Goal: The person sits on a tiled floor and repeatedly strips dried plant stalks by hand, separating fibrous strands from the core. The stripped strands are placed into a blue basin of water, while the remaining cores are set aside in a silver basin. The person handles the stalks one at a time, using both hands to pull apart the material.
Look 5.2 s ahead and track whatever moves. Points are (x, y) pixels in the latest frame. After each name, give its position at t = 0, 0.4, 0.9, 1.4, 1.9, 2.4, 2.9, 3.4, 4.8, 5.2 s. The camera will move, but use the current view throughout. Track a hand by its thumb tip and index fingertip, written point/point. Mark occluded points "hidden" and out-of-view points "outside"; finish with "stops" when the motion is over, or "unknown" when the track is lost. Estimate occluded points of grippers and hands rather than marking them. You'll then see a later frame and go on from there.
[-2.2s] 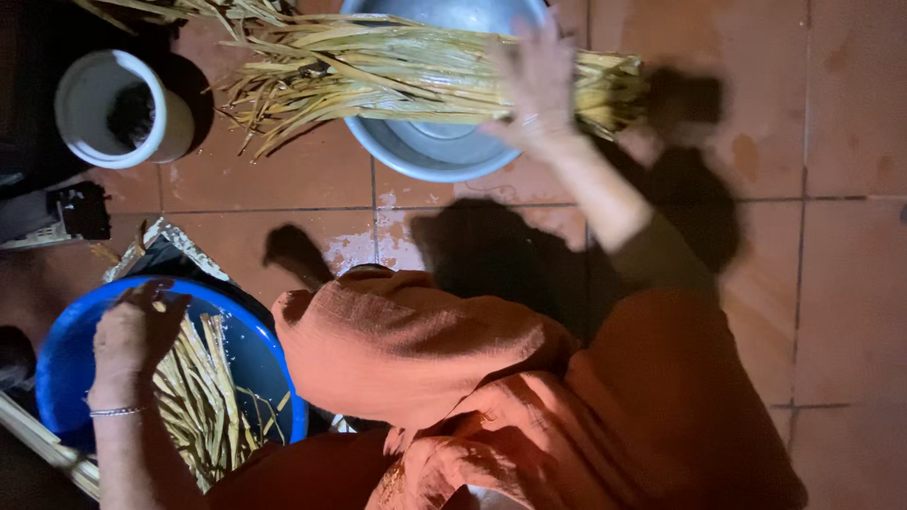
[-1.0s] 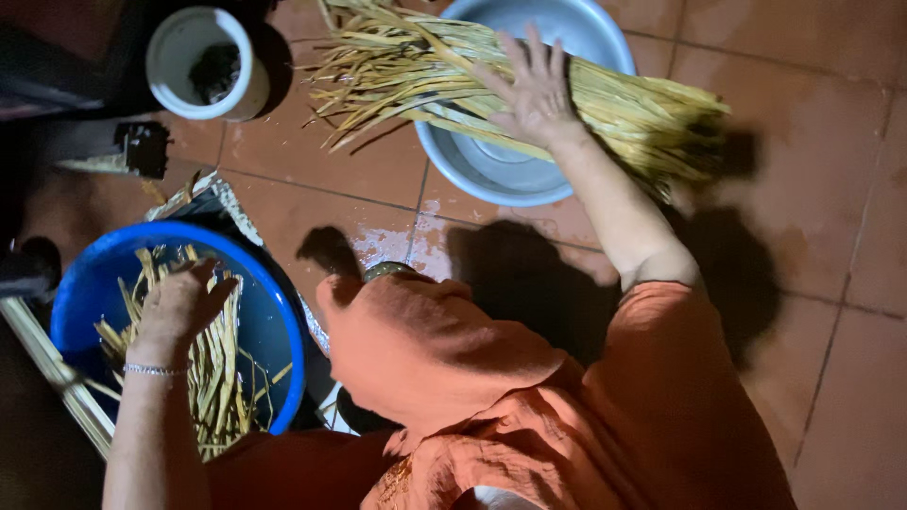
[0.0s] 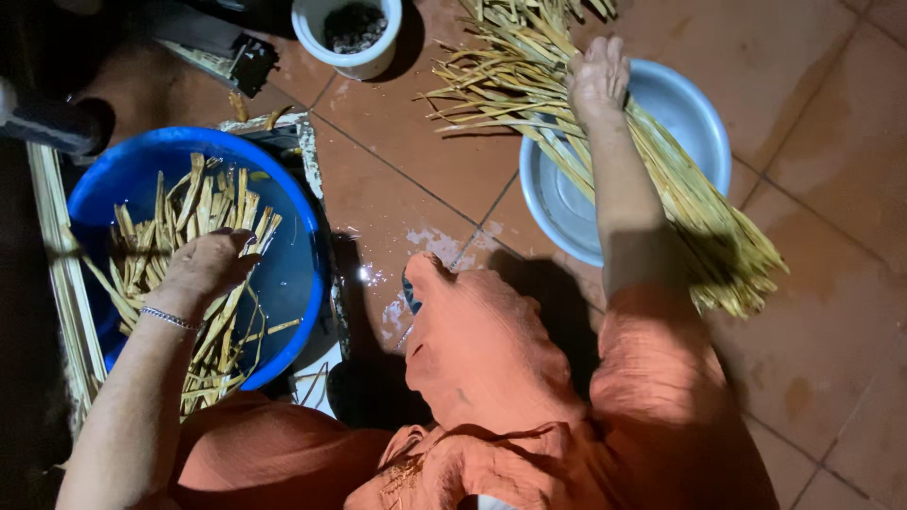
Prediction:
pile of wet plant stalks: (177, 276) (177, 276) (177, 276) (217, 322) (240, 341) (280, 328) (248, 356) (221, 362) (146, 343) (146, 343)
long yellow plant stalk: hidden hidden hidden hidden hidden hidden hidden hidden (336, 98) (386, 89)
left hand: (259, 259)/(252, 240) (253, 269)/(245, 250) (259, 264)/(251, 247) (269, 307)/(260, 303) (243, 317)/(164, 336) (312, 315)/(300, 292) (288, 341)/(256, 314) (216, 295)/(217, 301) (318, 73)/(342, 96) (363, 107)/(380, 129)
right hand: (573, 77)/(576, 66) (559, 11)/(560, 21) (422, 47)/(419, 49) (317, 133)/(305, 118) (345, 193)/(337, 180) (357, 197)/(350, 187) (360, 187)/(355, 175) (354, 208)/(349, 196) outside/(304, 14) outside

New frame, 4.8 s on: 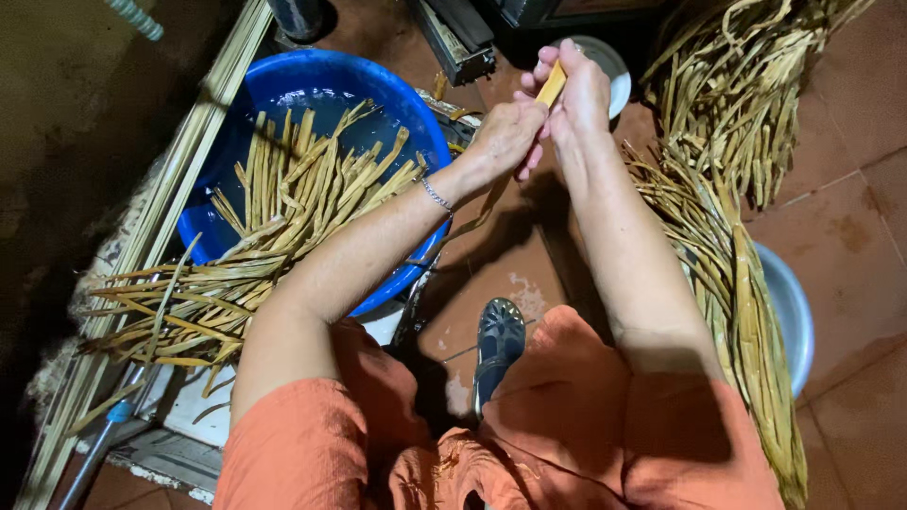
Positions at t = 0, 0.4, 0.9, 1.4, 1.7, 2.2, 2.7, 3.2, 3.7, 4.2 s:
long yellow plant stalk: (524, 130) (554, 148) (566, 185) (588, 209) (523, 174) (429, 259) (459, 232) (454, 200) (472, 198) hidden
long yellow plant stalk: hidden hidden hidden hidden hidden hidden (434, 186) (490, 147) (519, 127) (534, 151)
left hand: (539, 107)/(540, 136) (545, 153)/(539, 177) (497, 218)/(489, 235) (429, 258)/(422, 271) (362, 273)/(361, 276) (370, 278)/(373, 268) (417, 210)/(426, 208) (501, 130)/(501, 139) (511, 133)/(513, 148) (512, 168)/(511, 181)
right hand: (569, 42)/(547, 55) (637, 56)/(625, 55) (717, 102)/(710, 101) (739, 110)/(728, 110) (661, 80)/(637, 88) (463, 235)/(452, 237) (513, 141)/(501, 141) (511, 110)/(484, 111) (548, 74)/(532, 85) (630, 75)/(613, 76)

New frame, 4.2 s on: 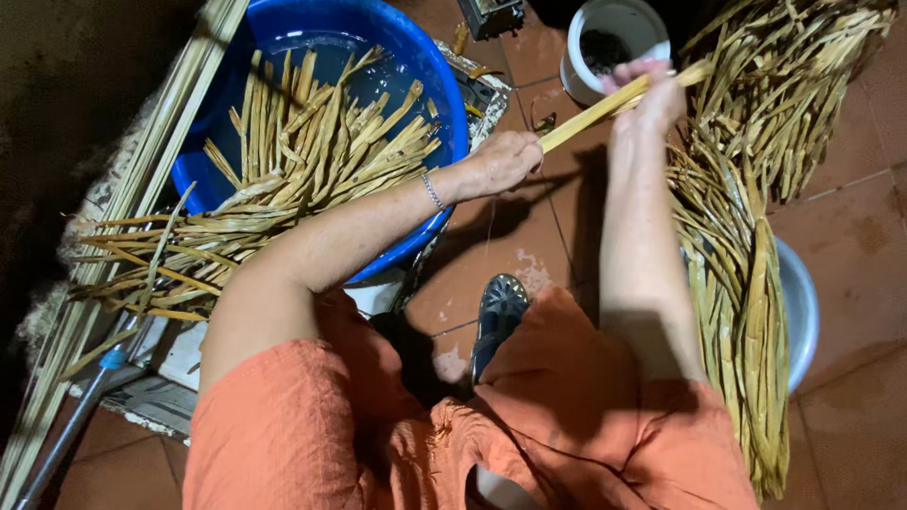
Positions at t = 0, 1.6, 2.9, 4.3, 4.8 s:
long yellow plant stalk: (560, 135) (538, 175) hidden hidden hidden
small bunch of plant stalks: (677, 81) (613, 149) (540, 155) (616, 146) (585, 140)
long yellow plant stalk: hidden hidden (511, 145) (579, 166) (576, 188)
left hand: (535, 151)/(532, 165) (366, 252)/(366, 230) (518, 150)/(528, 136) (487, 199)/(482, 202) (431, 238)/(425, 235)
right hand: (673, 59)/(654, 59) (721, 101)/(708, 104) (531, 131)/(505, 127) (739, 91)/(733, 92) unknown

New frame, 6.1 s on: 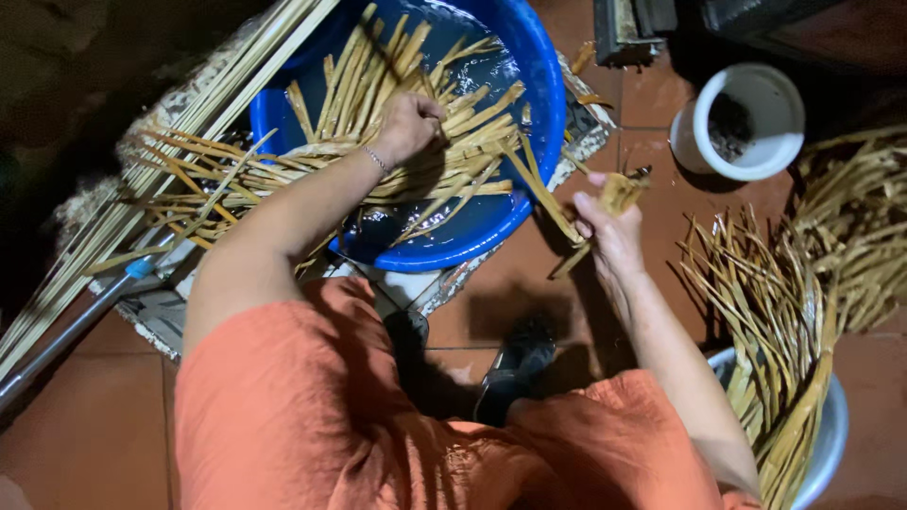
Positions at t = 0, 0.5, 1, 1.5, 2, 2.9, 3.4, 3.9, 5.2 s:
small bunch of plant stalks: (595, 220) (605, 218) (654, 229) (696, 220) (733, 194) (711, 177) (714, 214) hidden (593, 219)
long yellow plant stalk: (439, 130) (574, 199) (630, 187) (695, 170) (714, 190) (699, 204) (710, 254) hidden hidden
left hand: (436, 122)/(441, 116) (533, 229)/(541, 231) (621, 194)/(633, 172) (695, 175)/(681, 186) (682, 205)/(662, 214) (625, 229)/(611, 241) (525, 247)/(516, 253) (395, 200)/(397, 194) (517, 243)/(560, 244)
right hand: (582, 200)/(589, 186) (631, 167)/(607, 160) (667, 191)/(652, 165) (736, 177)/(706, 155) (844, 164)/(819, 160) outside/(906, 178) outside unknown

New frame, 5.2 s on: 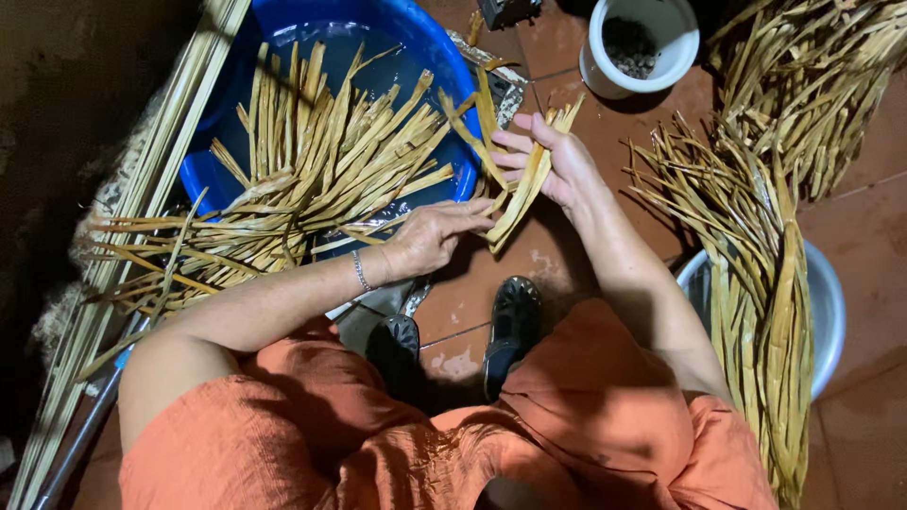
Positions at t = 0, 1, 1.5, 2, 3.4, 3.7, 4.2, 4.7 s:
small bunch of plant stalks: (527, 187) (533, 179) (549, 164) (574, 160) (599, 141) (610, 134) (608, 102) (543, 117)
long yellow plant stalk: (492, 208) (498, 132) (521, 116) (541, 128) (593, 164) (625, 159) (605, 135) (510, 144)
left hand: (453, 232)/(491, 221) (495, 152)/(490, 123) (517, 126)/(519, 137) (531, 137)/(531, 143) (559, 192)/(559, 206) (543, 211)/(545, 221) (439, 217)/(443, 226) (378, 230)/(379, 220)
right hand: (538, 117)/(513, 122) (532, 126)/(530, 116) (577, 96)/(561, 91) (551, 125)/(571, 114) (686, 92)/(666, 97) (763, 80)/(743, 81) (795, 44)/(773, 50) (635, 52)/(626, 65)

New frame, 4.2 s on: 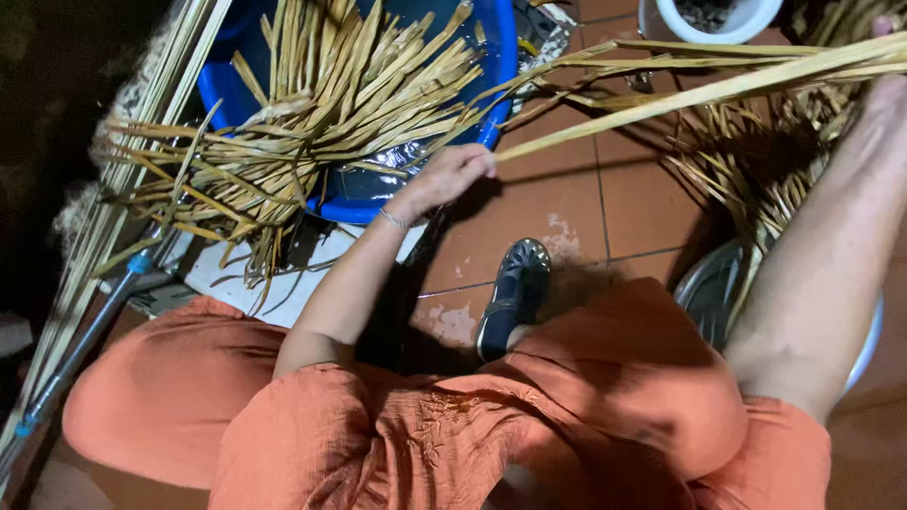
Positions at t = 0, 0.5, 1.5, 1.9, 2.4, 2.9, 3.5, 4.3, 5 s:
small bunch of plant stalks: (687, 64) (618, 68) (606, 104) (624, 84) (672, 25) (734, 11) (683, 64) (702, 50) (673, 118)
long yellow plant stalk: (680, 101) (573, 94) hidden hidden hidden hidden hidden hidden hidden
long yellow plant stalk: hidden hidden (550, 69) (575, 57) (591, 59) (701, 26) (708, 84) (640, 61) hidden
left hand: (481, 165)/(482, 175) (410, 171)/(412, 161) (521, 95)/(524, 75) (561, 82)/(569, 63) (651, 4)/outside (695, 36)/(682, 59) (646, 122)/(636, 137) (445, 156)/(442, 152) (414, 117)/(415, 111)
right hand: outside/(905, 25) outside/(734, 15) (621, 7)/(615, 3) outside outside outside outside outside outside/(848, 14)

